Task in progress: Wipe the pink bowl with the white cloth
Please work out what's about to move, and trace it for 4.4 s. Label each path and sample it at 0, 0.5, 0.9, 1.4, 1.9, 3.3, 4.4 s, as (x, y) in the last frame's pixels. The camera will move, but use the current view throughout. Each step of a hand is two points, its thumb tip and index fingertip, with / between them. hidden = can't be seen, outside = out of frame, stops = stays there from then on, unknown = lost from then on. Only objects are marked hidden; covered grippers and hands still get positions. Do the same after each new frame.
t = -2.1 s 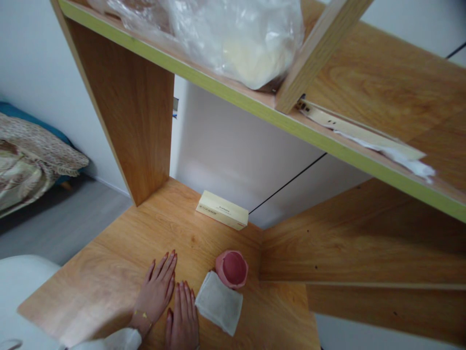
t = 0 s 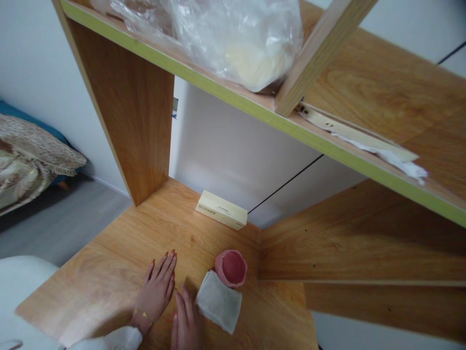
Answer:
pink bowl: (231, 267) (231, 267) (225, 262) (184, 233) (180, 233) stops
white cloth: (219, 302) (219, 302) (207, 297) (167, 264) (167, 264) (162, 263) (162, 263)
left hand: (169, 278)/(178, 257) (208, 290)/(202, 273) (194, 287)/(196, 278) (155, 256)/(153, 247) (152, 259)/(153, 242) (168, 282)/(175, 261) (168, 282)/(176, 260)
right hand: (181, 313)/(178, 289) (249, 266)/(255, 264) (241, 265)/(234, 265) (196, 237)/(195, 230) (193, 236)/(196, 228) (190, 289)/(200, 269) (191, 290)/(201, 269)

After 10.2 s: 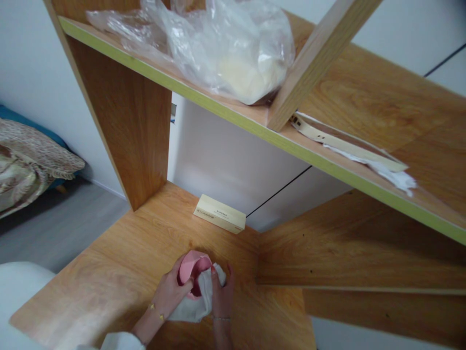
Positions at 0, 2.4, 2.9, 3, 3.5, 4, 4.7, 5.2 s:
pink bowl: (194, 270) (193, 282) (193, 277) (192, 283) (196, 278) (190, 276) (207, 262) (206, 262)
white cloth: (198, 299) (192, 309) (190, 317) (191, 314) stops
left hand: (188, 279)/(187, 256) (188, 296)/(192, 261) (187, 292)/(188, 260) (185, 295)/(190, 261) (193, 295)/(192, 259) (183, 276)/(184, 258) (200, 256)/(198, 249) (191, 264)/(191, 253)
right hand: (215, 269)/(228, 261) (206, 279)/(217, 257) (203, 277)/(213, 261) (203, 278)/(215, 260) (207, 279)/(216, 263) (211, 281)/(226, 263) (221, 273)/(221, 268) (214, 265)/(213, 259)

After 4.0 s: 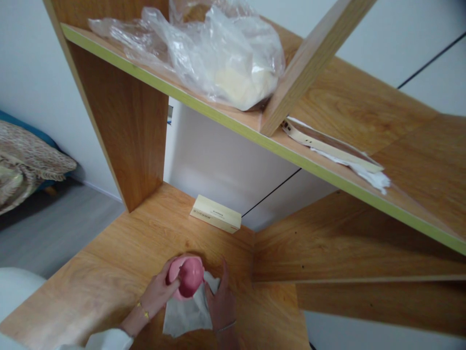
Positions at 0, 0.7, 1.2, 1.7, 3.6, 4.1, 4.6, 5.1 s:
pink bowl: (186, 276) (203, 261) (202, 262) stops
left hand: (180, 277)/(180, 258) (196, 256)/(194, 249) (187, 264)/(188, 253) (179, 310)/(189, 294) (169, 284)/(174, 269) (166, 277)/(171, 257) stops
right hand: (207, 280)/(222, 262) (218, 272)/(217, 267) (211, 264)/(209, 258) (218, 281)/(214, 281) (208, 296)/(209, 294) (213, 301)/(216, 286) (209, 304)/(214, 286) (210, 305)/(214, 285)

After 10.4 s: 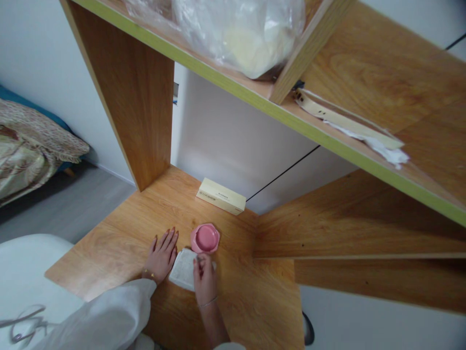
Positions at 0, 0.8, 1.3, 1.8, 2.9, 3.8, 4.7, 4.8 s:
pink bowl: (205, 239) (210, 239) (233, 245) stops
white cloth: (188, 270) (188, 270) (188, 270) (203, 274) (223, 282) stops
left hand: (173, 250)/(178, 233) (201, 238)/(199, 232) (227, 245)/(223, 238) (221, 242)/(219, 234) (210, 272)/(217, 259) (172, 262)/(182, 245) stops
right hand: (198, 263)/(198, 258) (197, 280)/(195, 268) unknown

